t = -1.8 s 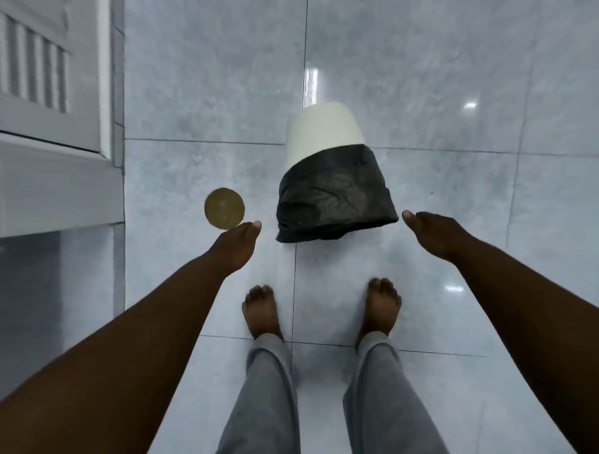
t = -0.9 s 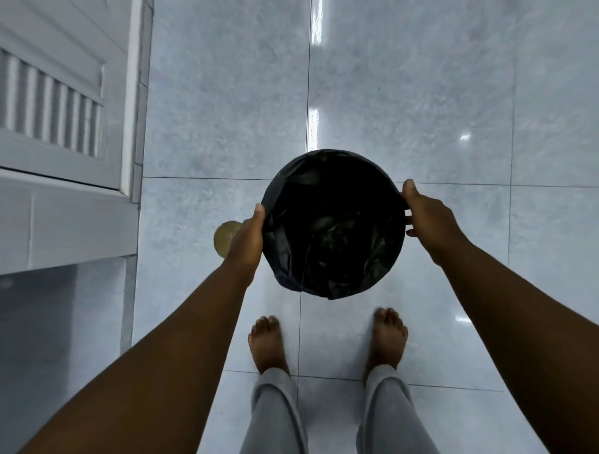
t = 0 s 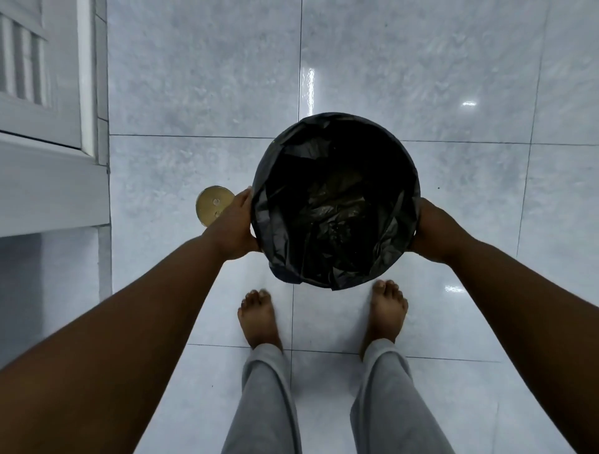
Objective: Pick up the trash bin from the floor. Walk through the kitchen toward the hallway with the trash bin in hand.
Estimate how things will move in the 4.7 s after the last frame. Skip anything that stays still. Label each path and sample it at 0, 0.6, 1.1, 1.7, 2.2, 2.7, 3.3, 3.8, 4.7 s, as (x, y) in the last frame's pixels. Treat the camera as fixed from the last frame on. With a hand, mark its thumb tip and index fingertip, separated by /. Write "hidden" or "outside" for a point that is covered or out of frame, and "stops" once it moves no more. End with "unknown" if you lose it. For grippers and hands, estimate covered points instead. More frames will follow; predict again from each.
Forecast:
white trash bin with black liner: (335, 200) outside hidden hidden hidden hidden hidden hidden hidden
left hand: (272, 253)/(261, 190) (118, 223)/outside unknown
right hand: (393, 249)/(391, 215) outside unknown

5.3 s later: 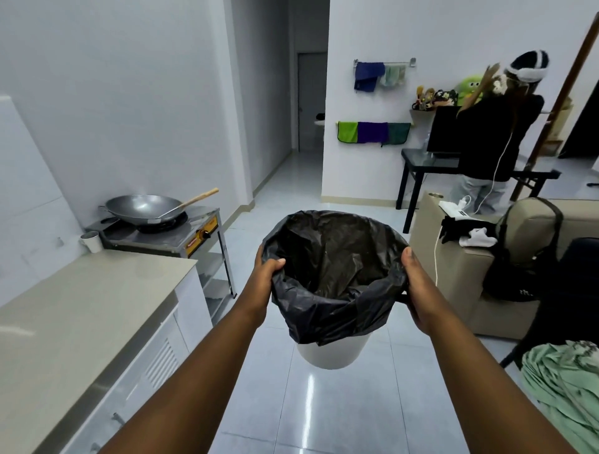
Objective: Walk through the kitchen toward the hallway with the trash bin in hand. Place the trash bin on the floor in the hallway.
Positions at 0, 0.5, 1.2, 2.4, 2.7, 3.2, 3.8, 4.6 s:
white trash bin with black liner: (334, 286) (318, 209) (330, 169) (298, 143) (283, 141) (245, 152) (232, 186) (238, 234)
left hand: (284, 263)/(281, 246) (286, 191)/(286, 189) (309, 158)/(305, 157) (284, 135)/(279, 135) (271, 134)/(265, 135) (231, 145)/(225, 150) (222, 184)/(218, 190) (227, 237)/(229, 241)
right hand: (405, 245)/(387, 243) (359, 181)/(355, 187) (357, 146)/(353, 153) (311, 125)/(307, 132) (295, 124)/(289, 132) (254, 137)/(249, 144) (238, 178)/(235, 182) (242, 225)/(241, 229)

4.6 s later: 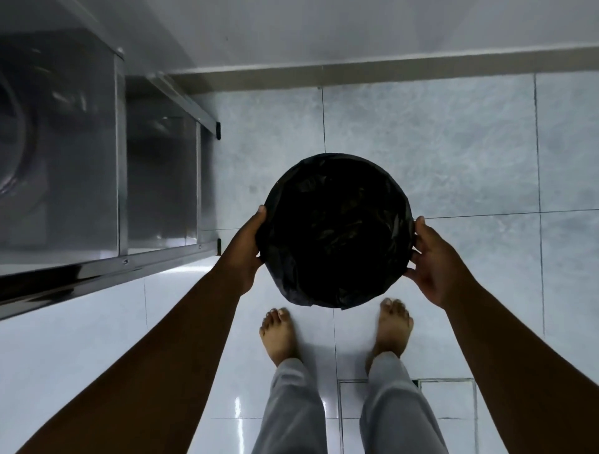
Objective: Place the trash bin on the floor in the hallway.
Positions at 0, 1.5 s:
white trash bin with black liner: (336, 230) (330, 144)
left hand: (263, 208)/(278, 209) (247, 156)/(282, 171)
right hand: (416, 219)/(394, 218) (417, 155)/(374, 176)

